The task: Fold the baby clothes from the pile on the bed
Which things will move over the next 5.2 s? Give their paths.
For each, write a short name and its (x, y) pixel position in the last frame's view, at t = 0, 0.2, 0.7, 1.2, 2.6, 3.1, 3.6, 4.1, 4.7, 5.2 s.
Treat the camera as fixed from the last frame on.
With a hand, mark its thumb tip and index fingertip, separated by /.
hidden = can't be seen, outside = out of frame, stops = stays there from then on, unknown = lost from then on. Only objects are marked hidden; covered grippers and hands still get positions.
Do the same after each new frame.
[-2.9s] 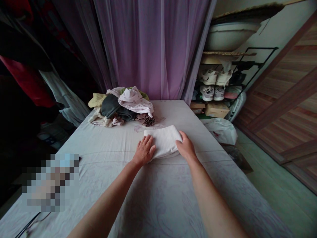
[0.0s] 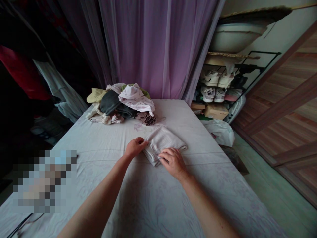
white ribbed baby pants: (163, 143) (163, 143) (163, 142) (166, 142) (160, 140) (156, 138) (157, 139) (157, 138) (157, 139) (159, 140)
left hand: (147, 141)/(145, 144) (147, 141)/(145, 145) (145, 141)/(144, 145) (161, 140)/(163, 138) (147, 146)/(156, 142) (170, 167)/(172, 157) (170, 167)/(174, 156) (171, 167)/(172, 157) (159, 156)/(164, 150) (148, 141)/(150, 142)
right hand: (161, 157)/(158, 157) (161, 158)/(160, 160) (160, 158)/(157, 158) (168, 153)/(166, 150) (176, 155)/(176, 157) (175, 151)/(175, 153) (175, 152)/(175, 154) (174, 154)/(171, 154) (174, 157)/(171, 158) (174, 155)/(172, 156)

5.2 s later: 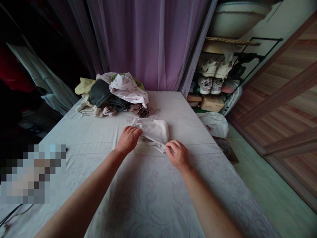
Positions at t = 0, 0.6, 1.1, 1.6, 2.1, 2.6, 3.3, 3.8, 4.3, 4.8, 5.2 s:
left hand: (140, 134)/(142, 134) (133, 137)/(138, 134) (136, 137)/(140, 135) (140, 130)/(140, 130) (139, 127)/(138, 122) (139, 131)/(140, 130) (146, 125)/(150, 122) (150, 131)/(152, 125) (139, 142)/(143, 138) (143, 137)/(142, 137) (143, 134)/(140, 138)
right hand: (167, 146)/(164, 147) (169, 149)/(164, 151) (166, 148)/(162, 147) (169, 133)/(167, 132) (163, 127)/(160, 124) (168, 130)/(163, 128) (164, 123)/(163, 118) (158, 139)/(157, 131) (163, 149)/(161, 150) (159, 148)/(158, 148) (163, 150)/(160, 153)

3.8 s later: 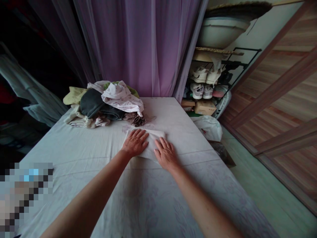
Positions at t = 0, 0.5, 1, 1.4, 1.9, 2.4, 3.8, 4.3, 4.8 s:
white ribbed baby pants: (150, 143) (149, 144) (148, 142) (149, 143) (148, 143) (147, 144) (144, 152) stops
left hand: (148, 142)/(149, 134) (136, 154)/(140, 150) (140, 149)/(139, 149) (140, 145)/(137, 149) (140, 155)/(141, 147) (137, 158)/(139, 147) (139, 147)/(142, 141) (129, 146)/(129, 138) (129, 156)/(122, 151)
right hand: (156, 149)/(155, 140) (162, 161)/(160, 162) (158, 160)/(157, 160) (162, 162)/(159, 165) (159, 163)/(157, 163) (162, 159)/(159, 157) (147, 148)/(148, 140) (162, 151)/(159, 143) (140, 173)/(140, 160)

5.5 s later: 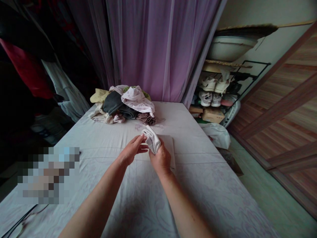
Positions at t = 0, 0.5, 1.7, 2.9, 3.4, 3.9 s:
white ribbed baby pants: (158, 147) (159, 150) (160, 152) hidden (178, 122) (182, 119)
left hand: (145, 133)/(147, 139) (139, 138)/(142, 140) (150, 145)/(150, 141) (137, 138)/(138, 135) stops
right hand: (151, 149)/(155, 139) (170, 134)/(168, 133) (167, 150)/(170, 153) unknown

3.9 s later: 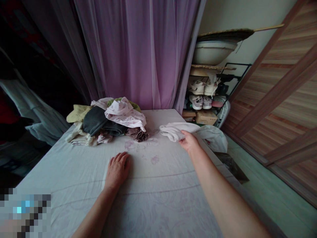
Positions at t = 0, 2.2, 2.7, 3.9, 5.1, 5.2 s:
white ribbed baby pants: (177, 130) (184, 130) stops
pink patterned baby pants: (125, 114) (125, 114) (125, 114) (140, 145) (153, 150) (155, 151)
left hand: (128, 161)/(129, 156) (128, 162)/(130, 157) (129, 146)/(130, 137) (152, 175)/(155, 165) (113, 153)/(114, 155) (114, 154)/(115, 153)
right hand: (180, 132)/(181, 129) (172, 152)/(170, 149) (167, 157)/(163, 155) (169, 161)/(165, 155) (189, 157)/(187, 156) (191, 157)/(189, 155)

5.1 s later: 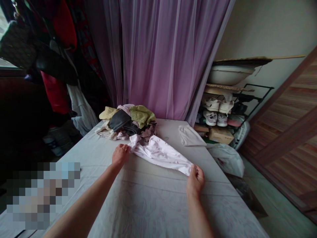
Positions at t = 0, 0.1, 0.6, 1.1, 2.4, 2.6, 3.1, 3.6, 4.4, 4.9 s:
pink patterned baby pants: (161, 154) (162, 155) (164, 158) (156, 164) (158, 165) (158, 165) (160, 166) (161, 152) (153, 152) (155, 152)
left hand: (128, 148)/(129, 150) (129, 148)/(129, 148) (136, 153)/(138, 151) (125, 160)/(127, 161) (121, 149)/(119, 144) (117, 148)/(110, 144) (118, 155)/(121, 153) (124, 131)/(125, 123) (138, 164)/(142, 158) (115, 156)/(119, 155)
right hand: (193, 165)/(192, 165) (196, 166)/(195, 165) (196, 171)/(197, 169) (187, 168)/(185, 169) (181, 158)/(182, 158) (185, 156)/(186, 155) (182, 158)/(183, 157) (192, 141)/(196, 137) (178, 175)/(173, 174) (191, 177)/(185, 172)

